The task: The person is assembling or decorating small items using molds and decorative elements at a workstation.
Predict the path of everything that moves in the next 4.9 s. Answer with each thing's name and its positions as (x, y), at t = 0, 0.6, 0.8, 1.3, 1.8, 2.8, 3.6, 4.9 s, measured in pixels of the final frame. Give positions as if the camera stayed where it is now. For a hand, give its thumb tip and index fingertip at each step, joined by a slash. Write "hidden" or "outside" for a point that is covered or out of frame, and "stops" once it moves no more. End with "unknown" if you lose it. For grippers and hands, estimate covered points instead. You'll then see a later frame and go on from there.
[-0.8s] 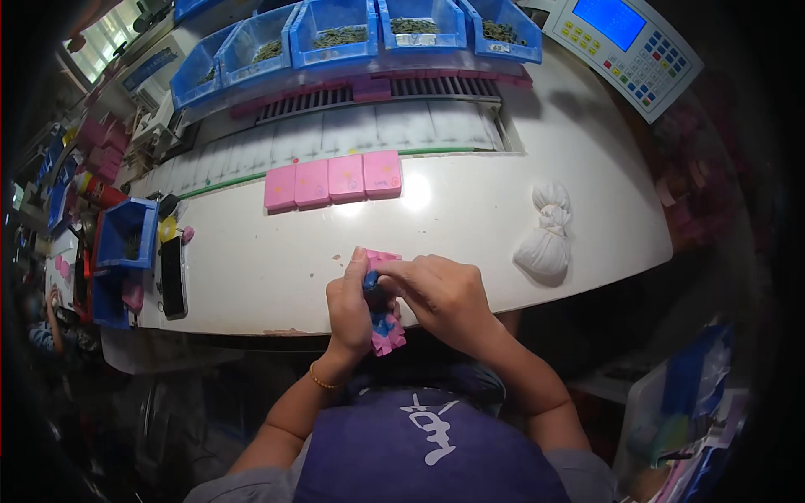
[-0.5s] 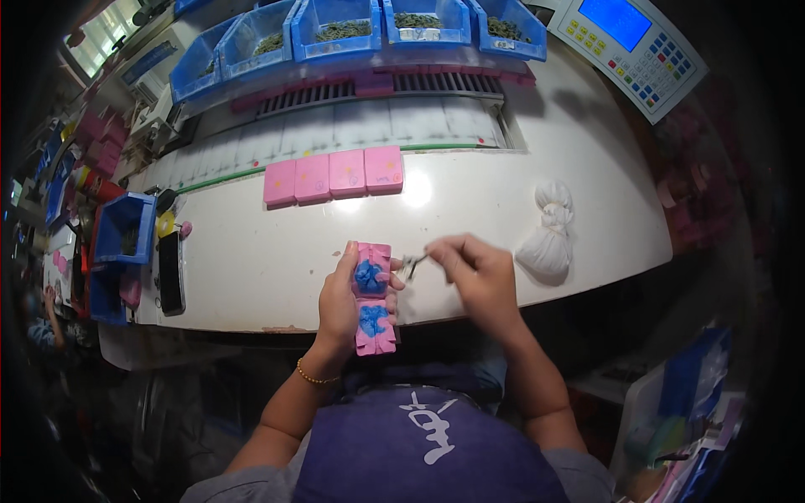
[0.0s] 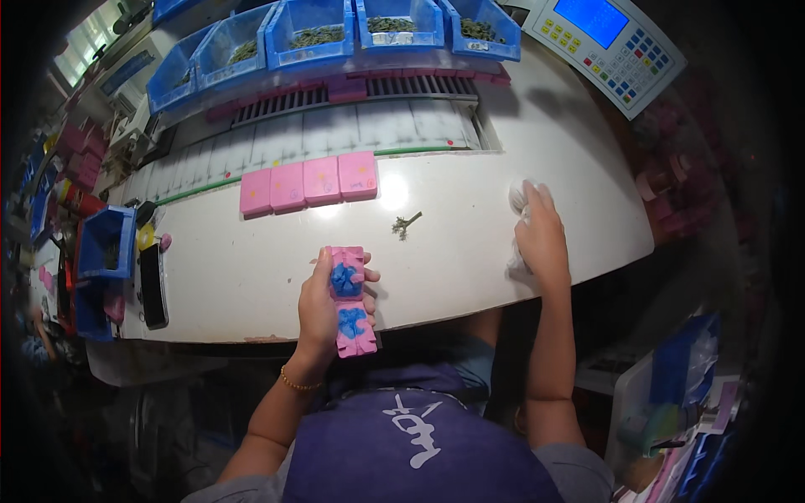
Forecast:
pink rubber mold with blue cavity: (351, 302) (352, 326) (340, 282) (367, 276) (385, 278) (226, 138) (137, 155) (137, 155)
small green branched wax piece: (404, 225) (404, 225) (404, 225) (404, 225) (404, 225) (404, 225) (377, 249) (343, 254)
knotted white cloth powder pouch: (523, 235) (376, 264) (377, 323) (510, 220) stops
left hand: (320, 249)/(364, 259) (334, 265)/(374, 272) (327, 255)/(369, 262) (332, 260)/(377, 269) (384, 304)/(382, 282) (245, 139)/(223, 132) (384, 280)/(394, 276) (353, 266)/(367, 282)
right hand: (520, 219)/(527, 189) (404, 304)/(374, 268) (409, 358)/(370, 331) (413, 291)/(412, 252) (397, 307)/(395, 281) (421, 286)/(416, 276) (405, 260)/(405, 252) (365, 349)/(381, 351)

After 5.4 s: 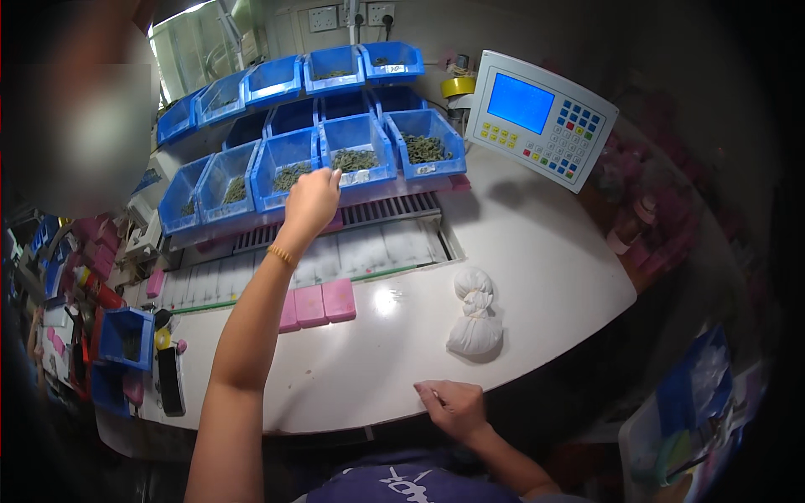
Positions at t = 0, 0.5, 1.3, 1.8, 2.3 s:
left hand: (340, 174)/(330, 195) (355, 202)/(363, 213) (427, 359)/(435, 343) (426, 326)/(442, 306) (552, 271)/(558, 246)
right hand: (418, 389)/(422, 390) (450, 349)/(451, 328) (555, 306)/(544, 310) (536, 322)/(534, 317) (516, 340)/(512, 337)

